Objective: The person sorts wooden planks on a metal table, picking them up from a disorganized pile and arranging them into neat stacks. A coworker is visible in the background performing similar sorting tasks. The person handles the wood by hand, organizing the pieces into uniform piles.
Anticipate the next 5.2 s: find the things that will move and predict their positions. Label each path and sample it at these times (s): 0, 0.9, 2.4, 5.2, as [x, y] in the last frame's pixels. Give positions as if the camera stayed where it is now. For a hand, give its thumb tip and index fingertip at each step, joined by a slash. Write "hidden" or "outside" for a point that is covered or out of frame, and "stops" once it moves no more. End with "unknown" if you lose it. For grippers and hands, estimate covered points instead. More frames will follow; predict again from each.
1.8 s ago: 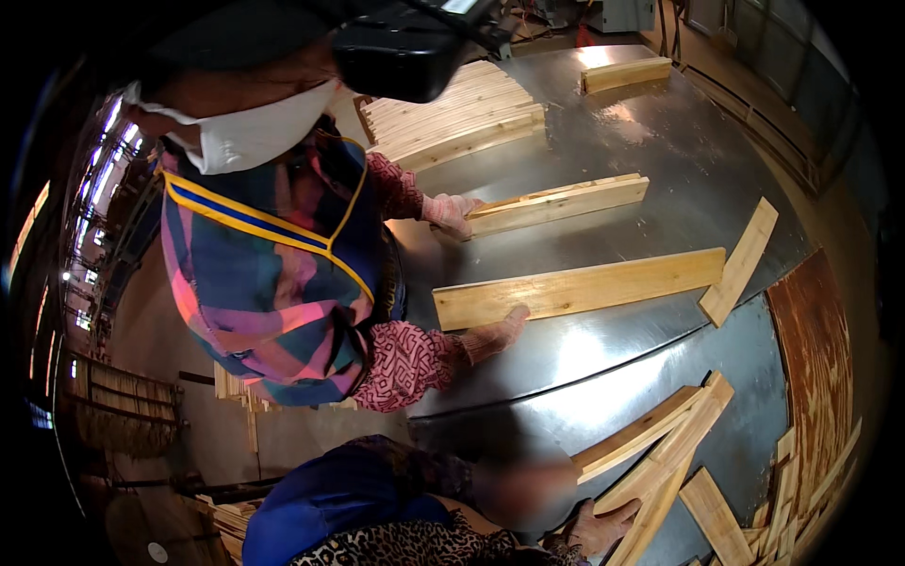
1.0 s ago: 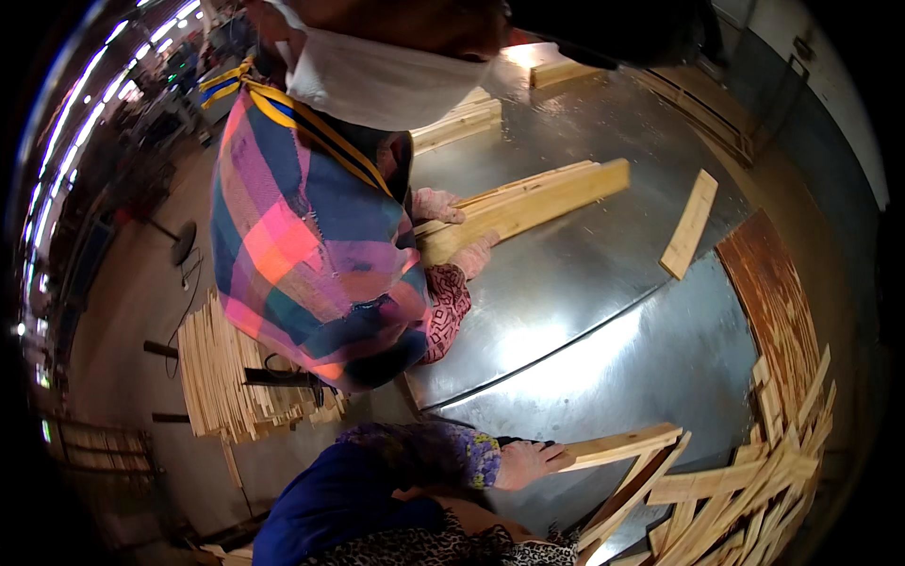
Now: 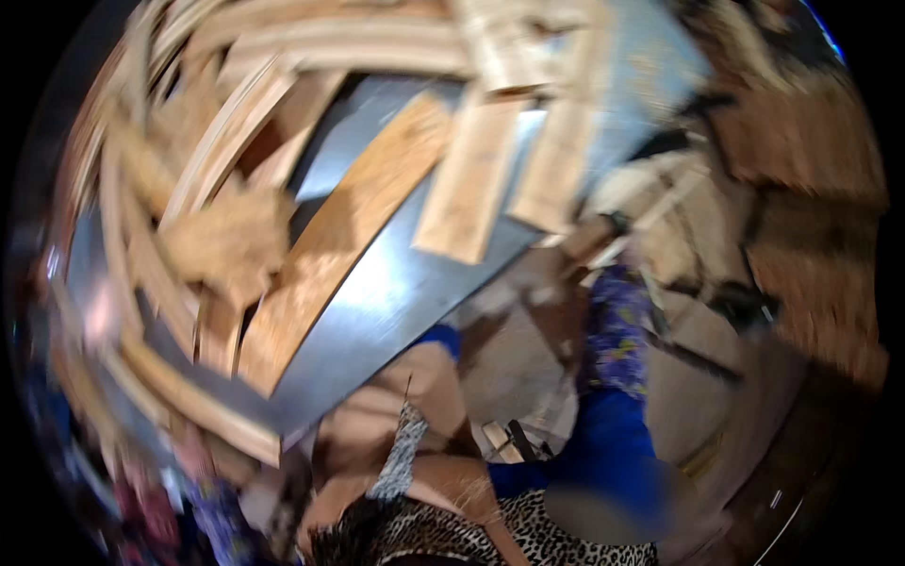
bundle of pale wooden planks: [141, 389] [164, 416] [131, 404] [126, 423]
orange-streaked wooden plank: [198, 400] [150, 390] hidden hidden
left hand: [188, 424]/[160, 419] [187, 437]/[171, 418] [151, 431]/[149, 427] [154, 457]/[153, 455]
right hand: [622, 218]/[635, 217] [216, 413]/[192, 370] [173, 445]/[172, 423] [93, 248]/[87, 209]

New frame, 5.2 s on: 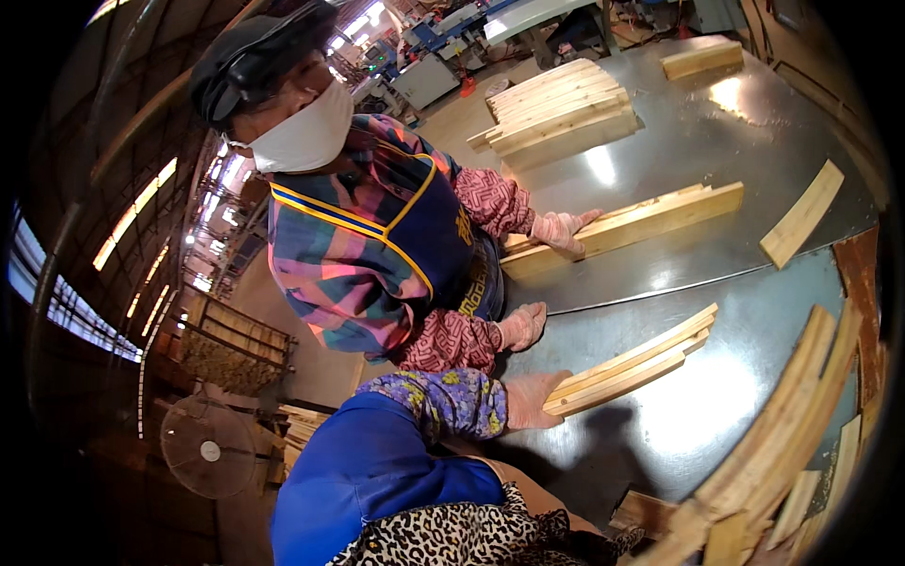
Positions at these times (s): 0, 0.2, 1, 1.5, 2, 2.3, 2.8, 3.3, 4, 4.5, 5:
bundle of pale wooden planks: [629, 365] [638, 304] [639, 330] [646, 359] [643, 387] [649, 387] [653, 386] [641, 393] [633, 392] [627, 245] [627, 245]
tan wooden plank: hidden hidden [681, 450] [682, 472] [687, 551] stops
reddish wooden plank: hidden hidden [782, 447] [782, 447] [782, 447] [782, 447] [785, 459] [770, 477] [709, 490] [698, 433] [739, 387]
left hand: [562, 417]/[570, 389] [567, 364]/[577, 352] [573, 386]/[590, 329] [590, 386]/[608, 340] [579, 432]/[605, 385] [576, 428]/[600, 384] [576, 420]/[598, 385] [583, 421]/[604, 377] [585, 425]/[609, 377] [660, 463]/[688, 413] [678, 419]/[702, 342]
right hand: [766, 504]/[801, 498] [747, 480]/[781, 487] [642, 460]/[689, 417] [717, 467]/[714, 465] [642, 469]/[681, 478] [642, 495]/[674, 512] [736, 498]/[753, 512] [697, 532]/[708, 548] [619, 533]/[636, 531] [587, 505]/[617, 499] [629, 507]/[656, 506]

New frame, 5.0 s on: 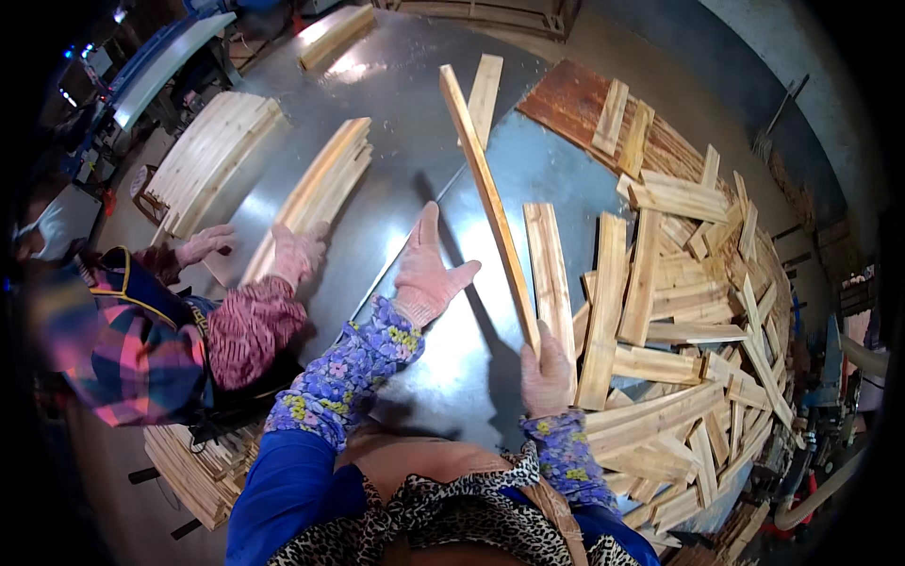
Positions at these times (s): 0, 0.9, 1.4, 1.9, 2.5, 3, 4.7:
tan wooden plank: [604, 311] [604, 311] [604, 311] [604, 311] [604, 311] [571, 264] hidden
reddish wooden plank: [488, 205] [621, 139] [609, 118] stops
grain-striped wooden plank: [549, 290] [549, 290] [535, 281] [516, 315] [533, 298] hidden hidden
tan wooden plank: [641, 276] [641, 276] [641, 276] [628, 254] [598, 319] [493, 322] hidden
left hand: [472, 266]/[429, 204] [466, 341]/[469, 332] [467, 357]/[470, 356] [511, 374]/[482, 345] [496, 387]/[498, 352] [452, 351]/[466, 362] [432, 308]/[454, 318]
right hand: [525, 348]/[539, 324] [609, 197]/[619, 200] [527, 367]/[558, 350] [600, 295]/[626, 283] [573, 377]/[585, 348] [557, 343]/[588, 327] [637, 234]/[644, 227]

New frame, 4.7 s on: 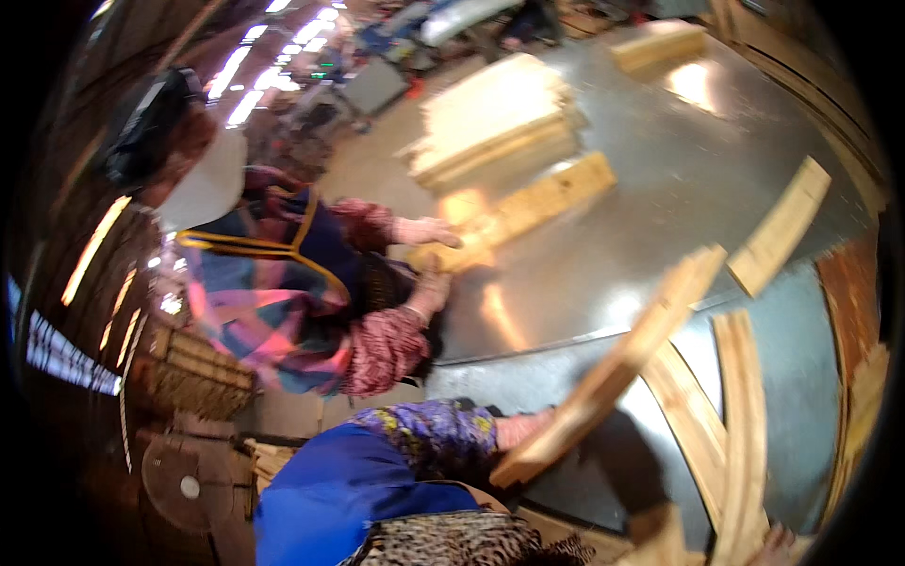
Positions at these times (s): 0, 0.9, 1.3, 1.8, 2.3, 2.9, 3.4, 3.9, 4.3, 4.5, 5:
bundle of pale wooden planks: [611, 368] [584, 387] [543, 426] [528, 389] [473, 405] [473, 405] [473, 405] [526, 402] [548, 408] [560, 401] [533, 423]
grain-striped wooden plank: [741, 432] [688, 457] hidden hidden hidden hidden hidden hidden hidden hidden hidden
knotted pale wooden plank: [689, 417] [689, 417] [689, 417] [781, 440] [684, 431] [573, 336] [504, 332] [452, 330] stops
dark-knotted wooden plank: hidden hidden hidden hidden hidden hidden hidden outside outside outside [610, 541]
left hand: [553, 419]/[568, 441] [543, 395]/[558, 427] [510, 426]/[530, 457] [456, 425]/[466, 383] [478, 401]/[483, 353] [500, 350]/[512, 342] [469, 338]/[473, 318] [480, 420]/[506, 384] [483, 441]/[506, 397] [481, 436]/[503, 395] [526, 449]/[566, 444]
right hand: [772, 528]/[786, 524] [609, 548]/[659, 543] [516, 488]/[539, 480] [682, 503]/[723, 522] [602, 521]/[629, 514] outside outside outside [535, 498]/[553, 496] outside outside

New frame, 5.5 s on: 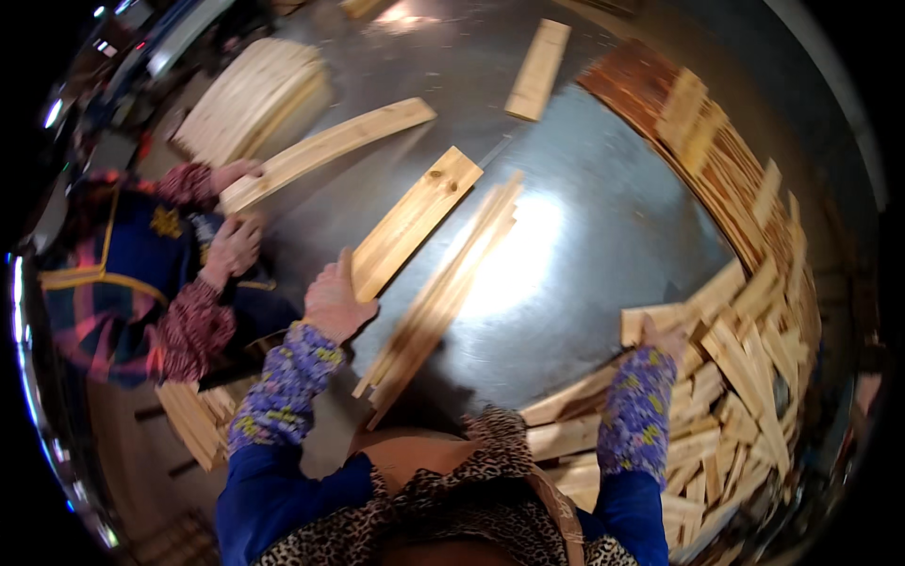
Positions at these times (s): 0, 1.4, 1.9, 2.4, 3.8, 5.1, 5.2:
bundle of pale wooden planks: [443, 294] [461, 269] [446, 306] [435, 294] [439, 300] [469, 303] [468, 299]
dark-knotted wooden plank: [414, 224] [273, 186] [273, 186] hidden hidden hidden hidden
pale wooden plank: [662, 323] [523, 279] [475, 295] hidden hidden hidden hidden
long pale wooden plank: [745, 385] [745, 385] [745, 385] [745, 385] [339, 259] [327, 267] [327, 267]
left hand: [372, 301]/[345, 252] [433, 363]/[412, 304] [407, 326]/[425, 328] [403, 344]/[412, 326] [385, 311]/[351, 266] [432, 331]/[430, 311] [435, 334]/[431, 308]
right hand: [646, 320]/[687, 324] [553, 321]/[562, 288] [486, 304]/[479, 316] [442, 316]/[470, 313] [674, 342]/[685, 297] [459, 340]/[492, 334] [459, 341]/[492, 333]

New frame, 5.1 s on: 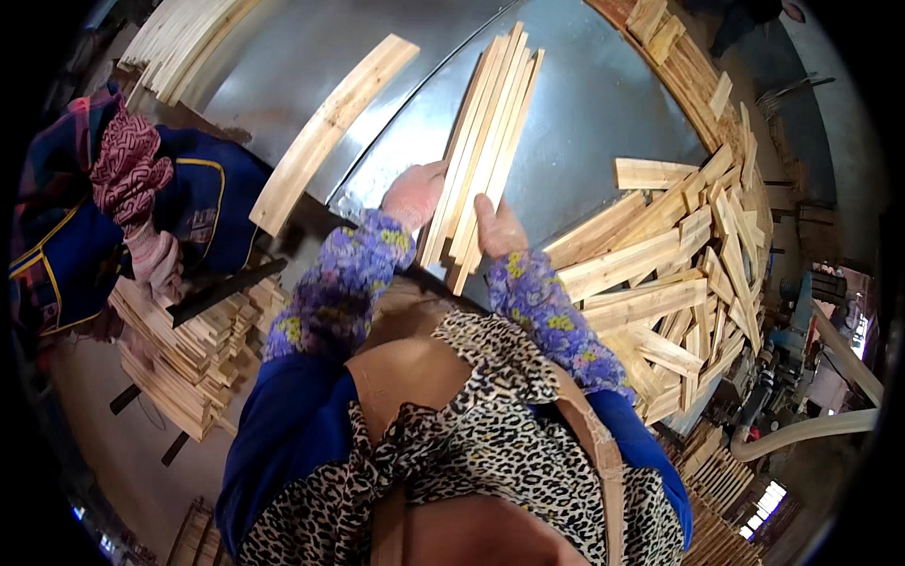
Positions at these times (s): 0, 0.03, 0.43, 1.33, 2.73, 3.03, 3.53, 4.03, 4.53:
bundle of pale wooden planks: [484, 156] [483, 152] [489, 144] [466, 147] [437, 77] [456, 104] [463, 125] [446, 137] [446, 137]
tan wooden plank: hidden hidden [507, 175] [531, 165] [322, 92] [322, 92] [322, 92] hidden hidden
knotted pale wooden plank: hidden hidden hidden hidden hidden [619, 289] [593, 251] hidden hidden
tan wooden plank: hidden hidden hidden hidden hidden [567, 246] [564, 256] [561, 266] [569, 224]
left hand: [454, 182]/[443, 168] [460, 183]/[444, 164] [485, 221]/[454, 169] [438, 211]/[412, 163] [480, 188]/[460, 142] [457, 181]/[451, 143] [451, 204]/[447, 152] [430, 223]/[415, 167] [544, 243]/[536, 220]
right hand: [478, 192]/[499, 192] [478, 193]/[499, 192] [500, 206]/[502, 213] [527, 207]/[535, 199] [564, 204]/[591, 197] [597, 288]/[630, 282] [596, 260]/[606, 247] [569, 230]/[595, 225] [567, 272]/[568, 255]

